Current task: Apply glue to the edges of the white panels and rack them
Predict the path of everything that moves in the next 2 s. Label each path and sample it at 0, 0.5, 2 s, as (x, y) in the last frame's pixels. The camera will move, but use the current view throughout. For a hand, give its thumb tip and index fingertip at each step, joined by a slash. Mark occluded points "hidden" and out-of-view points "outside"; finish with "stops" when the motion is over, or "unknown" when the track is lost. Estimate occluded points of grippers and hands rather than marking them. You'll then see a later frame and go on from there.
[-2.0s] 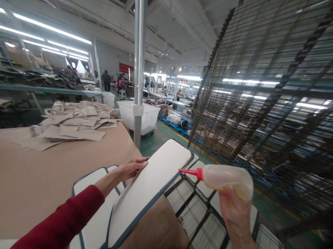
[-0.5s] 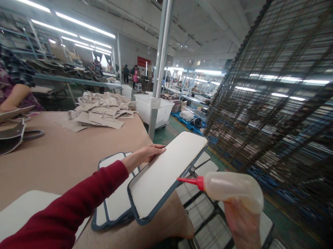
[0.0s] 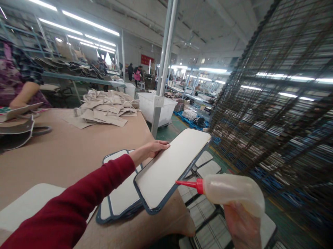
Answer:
translucent glue bottle with red nozzle: hidden (224, 194) (287, 211)
white panel with dark blue border: (172, 167) (172, 163) (209, 195)
left hand: (173, 147)/(172, 145) (172, 144)/(172, 142) (211, 176)/(212, 166)

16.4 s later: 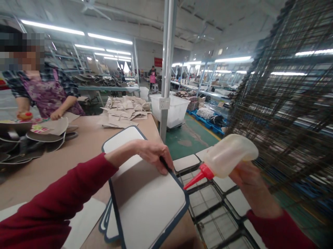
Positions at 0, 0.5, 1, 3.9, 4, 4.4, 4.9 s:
translucent glue bottle with red nozzle: (228, 156) (229, 159) (236, 158) (233, 163) (232, 162) (227, 143) hidden
white panel with dark blue border: (146, 201) (146, 201) (149, 199) (135, 180) (135, 179) (136, 180) (131, 182)
left hand: (168, 176)/(175, 180) (169, 180)/(176, 181) (171, 174)/(174, 175) (158, 153)/(158, 158) (158, 153)/(158, 158) (159, 154)/(158, 160) (153, 153)/(153, 158)
right hand: (234, 159)/(226, 147) (235, 159)/(226, 150) (242, 163)/(235, 153) (236, 166)/(229, 157) (236, 165)/(229, 152) (236, 149)/(224, 117) unknown

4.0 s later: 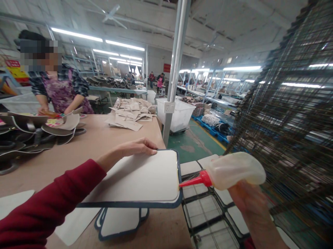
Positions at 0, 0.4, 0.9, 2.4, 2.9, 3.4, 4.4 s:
translucent glue bottle with red nozzle: (233, 172) (227, 151) hidden (237, 171) hidden hidden (224, 162)
white panel with dark blue border: (134, 178) (135, 179) (130, 180) (129, 176) (127, 178) (133, 182) (138, 187)
left hand: (158, 154)/(159, 160) (160, 156)/(158, 161) (154, 154)/(153, 159) (153, 150)/(150, 155) (152, 148)/(151, 153) (152, 147)/(155, 149) (153, 150)/(150, 152)
right hand: (237, 174)/(230, 161) (235, 157)/(226, 124) unknown

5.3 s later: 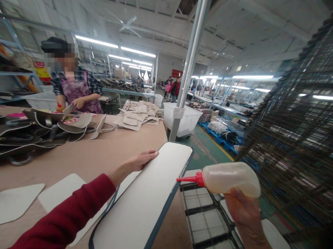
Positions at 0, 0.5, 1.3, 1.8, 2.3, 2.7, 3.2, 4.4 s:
translucent glue bottle with red nozzle: (229, 179) (231, 183) (233, 191) (232, 195) (227, 196) (225, 196) hidden (211, 206)
white panel with dark blue border: (146, 197) (151, 195) (156, 187) (157, 180) (154, 174) (152, 169) (154, 163) hidden
left hand: (163, 154)/(158, 156) (166, 151)/(162, 152) (164, 147)/(165, 147) (162, 144)/(164, 144) (158, 141)/(159, 141) (153, 140)/(155, 140) (147, 140)/(149, 139) unknown
right hand: (232, 182)/(237, 165) (233, 186)/(235, 175) (233, 197)/(238, 176) (233, 203)/(236, 184) (232, 204)/(229, 187) (226, 203)/(226, 184) unknown

